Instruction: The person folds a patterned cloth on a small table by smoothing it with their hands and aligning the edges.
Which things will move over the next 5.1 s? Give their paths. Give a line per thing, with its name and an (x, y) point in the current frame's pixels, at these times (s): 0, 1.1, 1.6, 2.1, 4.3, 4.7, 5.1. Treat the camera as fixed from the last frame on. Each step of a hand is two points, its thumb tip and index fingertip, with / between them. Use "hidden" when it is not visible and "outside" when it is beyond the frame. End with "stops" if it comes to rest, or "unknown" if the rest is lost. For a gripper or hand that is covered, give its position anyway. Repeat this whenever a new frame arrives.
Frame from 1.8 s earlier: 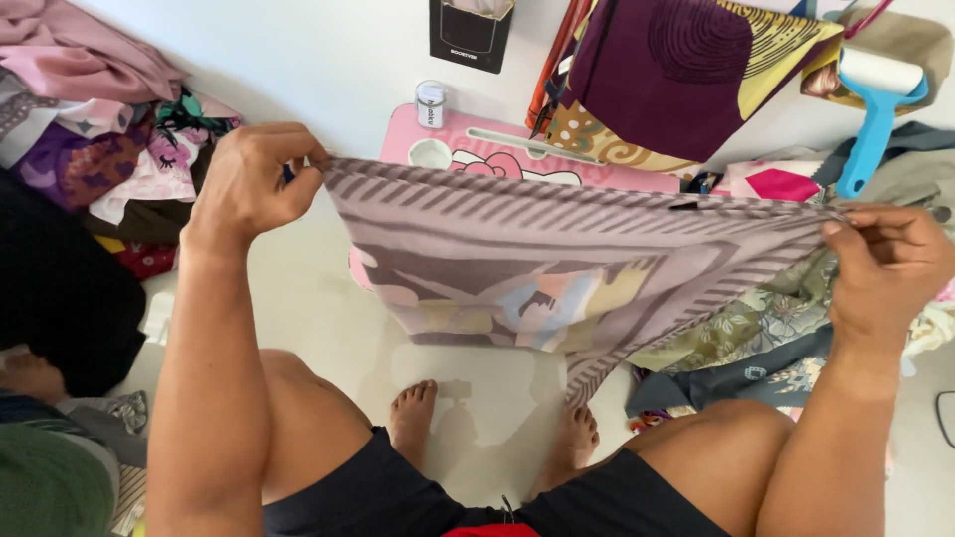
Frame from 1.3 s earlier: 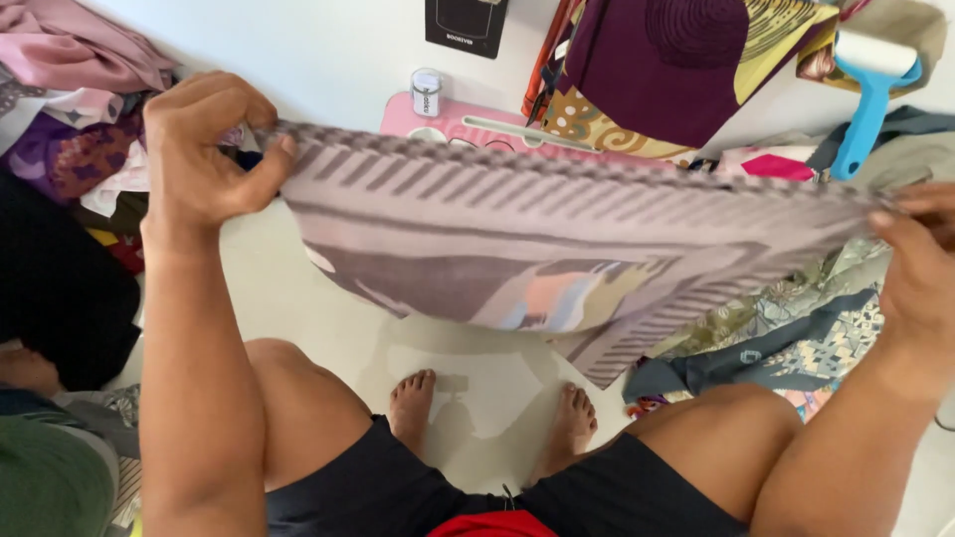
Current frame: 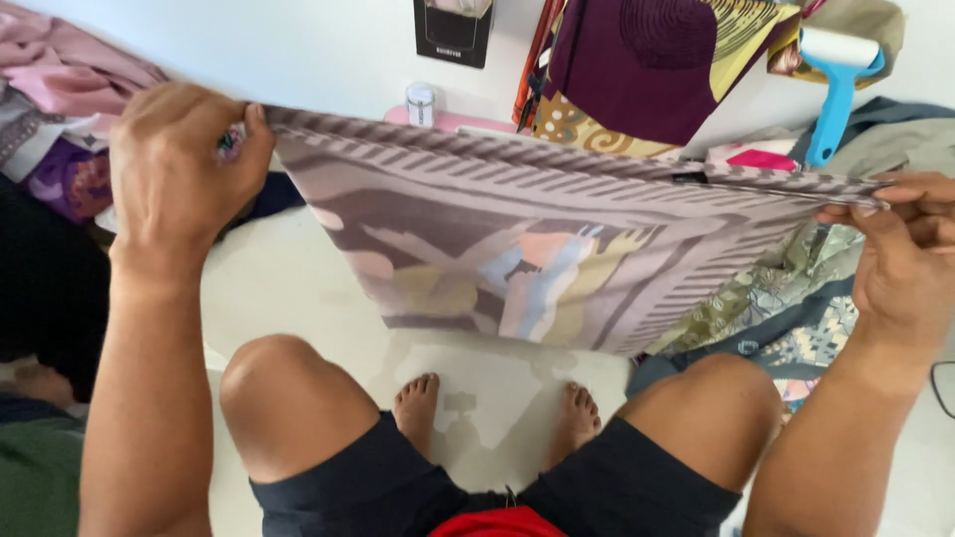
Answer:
mauve patterned cloth with striped border: (537, 239) (555, 235) (541, 234) (544, 245) (520, 202) (523, 193) (518, 247)
left hand: (253, 111)/(243, 140) (299, 132)/(306, 122) (276, 97)/(277, 94) (218, 99)/(217, 106) unknown
right hand: (859, 203)/(883, 205) (857, 187)/(861, 178) (905, 214)/(891, 191) (922, 237)/(922, 228) (721, 106)/(738, 100) (734, 138)/(750, 134) (687, 270)/(694, 267)

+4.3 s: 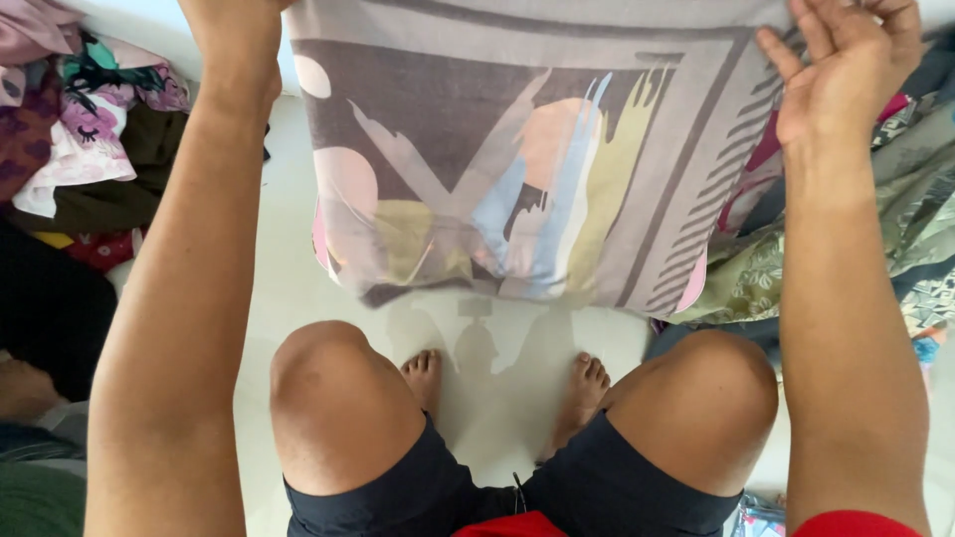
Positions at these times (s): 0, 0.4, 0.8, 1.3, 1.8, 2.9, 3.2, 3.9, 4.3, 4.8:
mauve patterned cloth with striped border: (522, 157) (524, 170) (519, 228) (522, 181) (516, 216) (511, 215) (513, 217) stops
right hand: (827, 10)/(860, 1) (841, 68)/(871, 61) (736, 246)/(747, 244) (801, 82)/(826, 75) (696, 224)/(701, 215) (693, 234)/(694, 223) (692, 241)/(690, 233) (691, 246)/(686, 238) (701, 235)/(703, 217) (605, 192)/(620, 143)

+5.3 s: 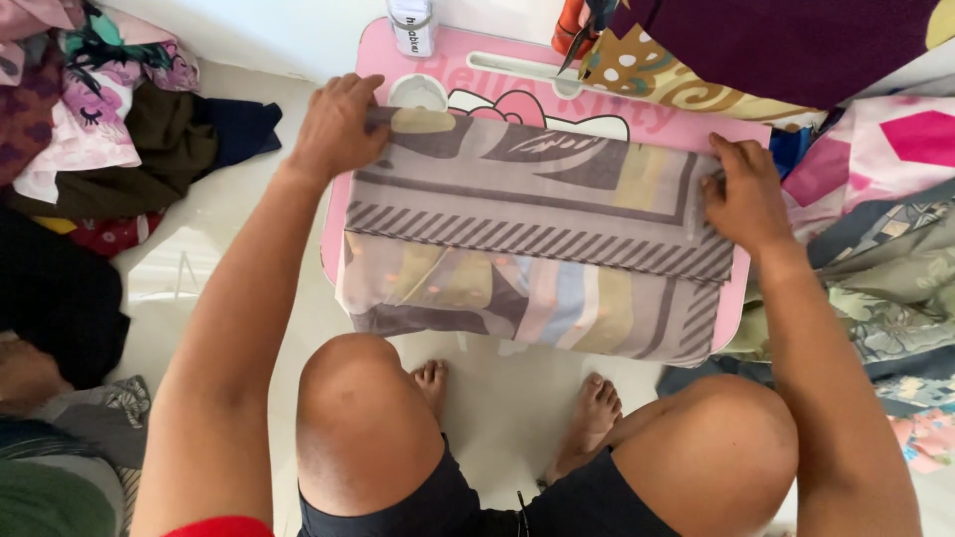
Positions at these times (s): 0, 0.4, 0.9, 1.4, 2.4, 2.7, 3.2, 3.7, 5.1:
mauve patterned cloth with striped border: (537, 233) (531, 218) (536, 219) (536, 223) (535, 229) (533, 225) (530, 225) (530, 215) (493, 199)
left hand: (382, 124)/(382, 83) (363, 92)/(374, 84) (431, 172)/(414, 114) (379, 279)/(352, 211) (342, 319)/(349, 303) (335, 302)/(329, 290) (338, 312)/(324, 292) (338, 316)/(334, 283) (320, 308)/(323, 309)
right hand: (710, 178)/(710, 142) (725, 152)/(730, 142) (668, 212)/(698, 165) (668, 332)/(705, 271) (693, 360)/(679, 313) (689, 361)/(680, 312) (690, 354)/(678, 312) (677, 383)/(682, 299) (366, 174)/(365, 115)

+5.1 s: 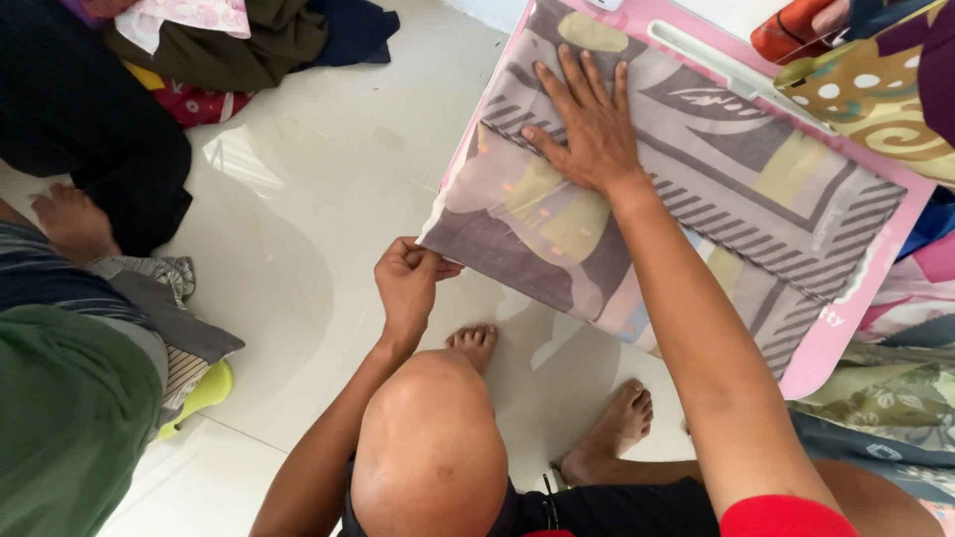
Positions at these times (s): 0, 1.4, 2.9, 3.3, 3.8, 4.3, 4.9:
mauve patterned cloth with striped border: (657, 194) (661, 206) (671, 197) (673, 208) (664, 212) (662, 219) (681, 228)
left hand: (435, 255)/(438, 256) (458, 250)/(468, 272) (543, 234)/(531, 165) (508, 252)/(501, 196) (588, 185)/(581, 115) (602, 256)/(630, 187) (720, 420)/(792, 334)
right hand: (525, 129)/(538, 64) (523, 132)/(537, 68) (522, 130)/(537, 63) (536, 128)/(563, 62) (746, 266)/(830, 245) (794, 315)/(865, 319) (796, 380)/(783, 392)

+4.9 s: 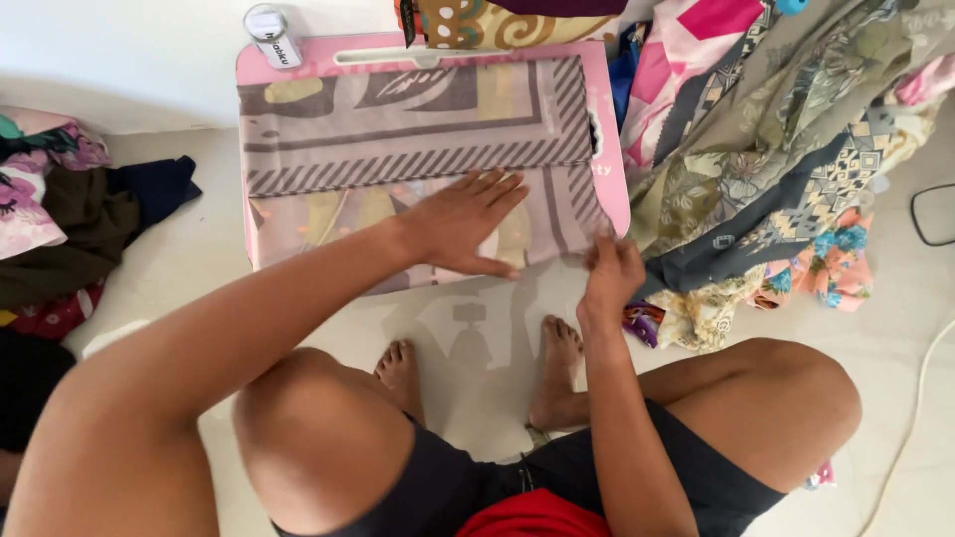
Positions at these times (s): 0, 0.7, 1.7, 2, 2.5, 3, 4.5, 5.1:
mauve patterned cloth with striped border: (421, 172) (406, 164) (408, 174) (405, 172) (401, 173) (403, 169) (404, 174) (396, 178)
left hand: (518, 285)/(532, 193) (475, 119)/(472, 152) (532, 185)/(522, 197) (536, 174)/(521, 186) (526, 148)/(521, 156) (529, 151)/(523, 160) (534, 236)/(525, 207) (522, 197)/(530, 159)
right hand: (599, 227)/(600, 241) (531, 211)/(547, 208) (535, 208)/(531, 202) (546, 205)/(550, 205) (518, 178)/(512, 172) (526, 192)/(523, 194) (573, 218)/(577, 214) (534, 205)/(538, 173)

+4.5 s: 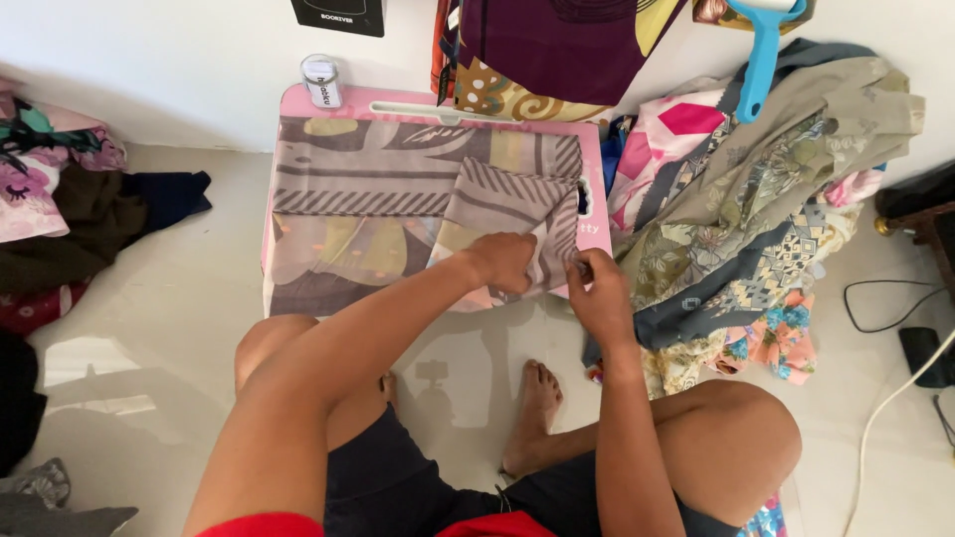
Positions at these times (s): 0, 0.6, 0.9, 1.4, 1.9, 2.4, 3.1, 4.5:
left hand: (532, 280)/(525, 254) (526, 244)/(535, 213) (531, 258)/(532, 220) (532, 272)/(525, 236) (544, 283)/(547, 245) (558, 278)/(551, 245) (571, 297)/(575, 274) (495, 228)/(485, 182)
right hand: (569, 266)/(574, 263) (540, 249)/(546, 222) (547, 246)/(549, 218) (540, 249)/(534, 229) (580, 254)/(572, 237) (566, 229)/(566, 211) (585, 205)/(595, 199) (576, 198)/(580, 195)

